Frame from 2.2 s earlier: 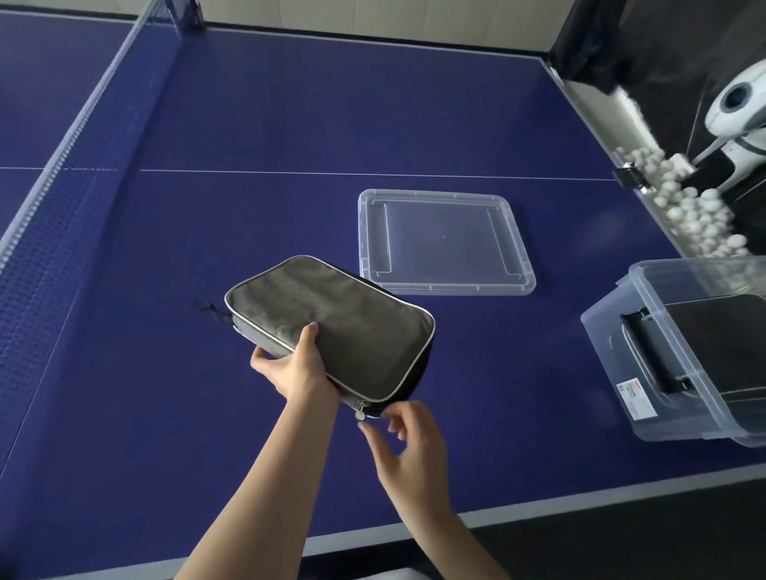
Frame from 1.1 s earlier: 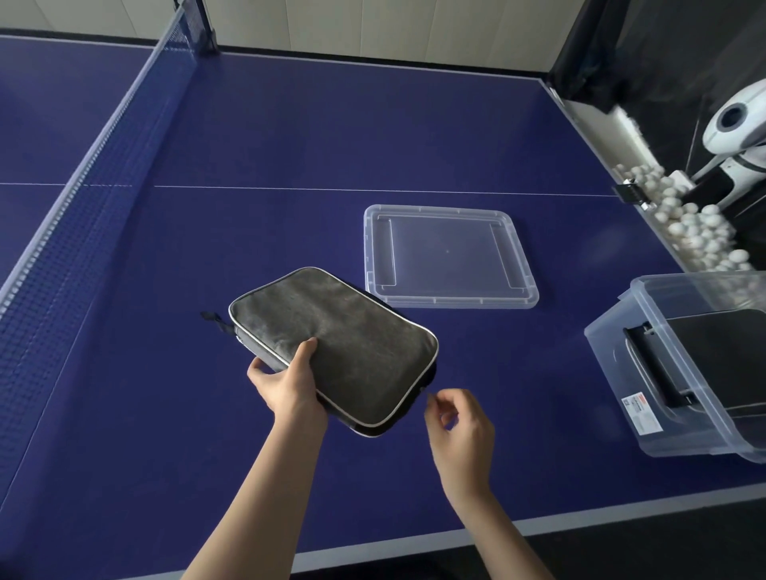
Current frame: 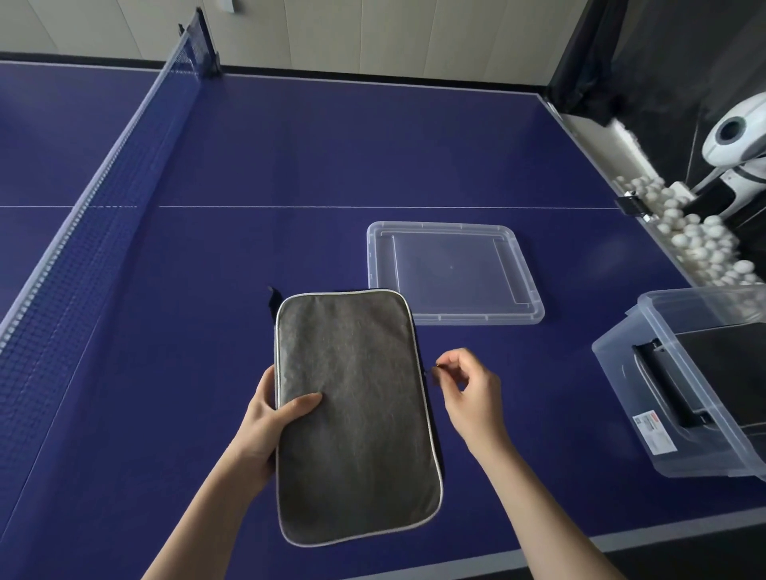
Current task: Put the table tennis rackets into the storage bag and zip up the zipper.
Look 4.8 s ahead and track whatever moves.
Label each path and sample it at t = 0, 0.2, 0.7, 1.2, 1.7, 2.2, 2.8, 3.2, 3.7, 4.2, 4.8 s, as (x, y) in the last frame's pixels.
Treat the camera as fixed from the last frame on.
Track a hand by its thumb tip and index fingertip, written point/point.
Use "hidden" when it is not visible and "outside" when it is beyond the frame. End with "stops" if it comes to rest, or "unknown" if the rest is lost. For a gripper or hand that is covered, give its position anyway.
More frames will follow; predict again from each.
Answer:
gray racket bag with white piping: (356, 413) (351, 428) (339, 437) (332, 449) (336, 419) (380, 409) (503, 418) (713, 468) (760, 424) (736, 332) (746, 324)
left hand: (321, 401)/(308, 366) (329, 422)/(320, 367) (328, 429)/(331, 361) (336, 434)/(343, 367) (320, 416)/(298, 363) (350, 396)/(334, 354) (522, 408)/(497, 359) outside outside outside/(762, 307) (763, 319)/(726, 318)
right hand: (437, 371)/(437, 369) (447, 360)/(446, 356) (436, 342)/(433, 339) (381, 341)/(377, 343) (394, 371)/(417, 334) (420, 391)/(433, 369) (600, 424)/(618, 404) outside outside outside outside

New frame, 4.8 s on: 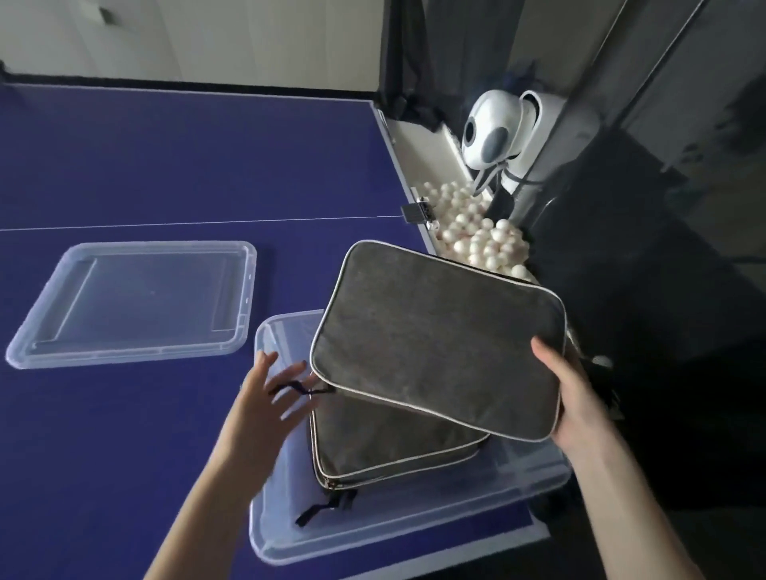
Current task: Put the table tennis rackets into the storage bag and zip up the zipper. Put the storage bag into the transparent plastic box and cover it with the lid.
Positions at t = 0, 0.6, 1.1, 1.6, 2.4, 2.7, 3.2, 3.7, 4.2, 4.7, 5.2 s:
gray racket bag with white piping: (439, 340) (401, 387) (399, 397) (401, 394) (402, 387) stops
transparent plastic lid: (146, 299) (146, 299) (146, 299) (146, 299) (146, 299) (146, 299) (146, 299) (153, 299) (136, 295) (82, 304) (180, 327)
left hand: (276, 351)/(293, 347) (339, 421)/(310, 392) (350, 425)/(311, 398) (348, 422)/(309, 397) (114, 406)/(82, 377) outside (17, 343)/outside (64, 323)/(36, 323) (42, 327)/(6, 327) outside (40, 367)/(23, 347)
right hand: (527, 340)/(523, 320) (453, 362)/(460, 340) (449, 374)/(461, 351) (453, 378)/(470, 350) (288, 360)/(312, 325) (165, 354)/(201, 317) (211, 318)/(247, 302) (237, 310)/(262, 300) (221, 298)/(246, 285) (199, 300)/(231, 281) (312, 340)/(347, 320)

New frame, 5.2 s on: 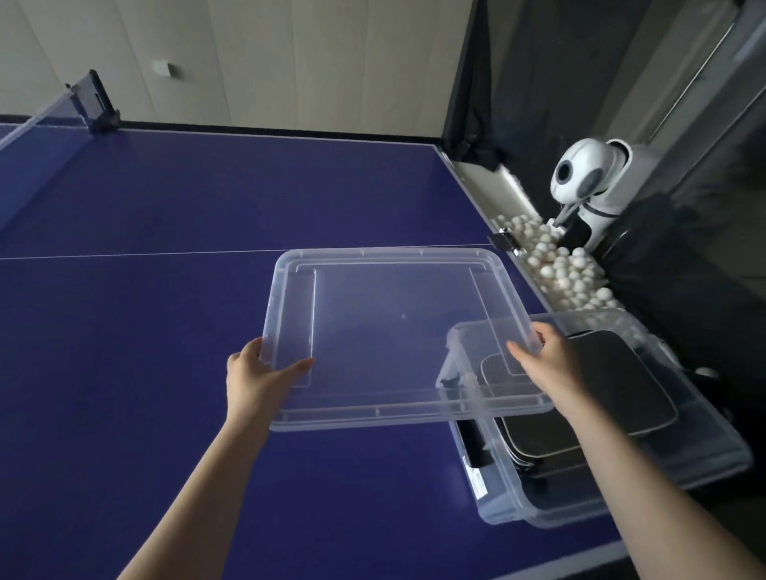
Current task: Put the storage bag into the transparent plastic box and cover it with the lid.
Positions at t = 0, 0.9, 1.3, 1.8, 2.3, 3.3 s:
transparent plastic lid: (403, 330) (588, 389) (589, 399) (583, 400) (575, 398) (575, 398)
left hand: (316, 360)/(284, 346) (528, 435)/(472, 411) (533, 450)/(474, 429) (510, 430)/(441, 422) (504, 430)/(479, 454) (507, 429)/(487, 432)
right hand: (514, 342)/(534, 326) (678, 390)/(684, 369) (684, 405)/(689, 383) (677, 388)/(683, 375) (669, 382)/(666, 380) (667, 385)/(683, 376)

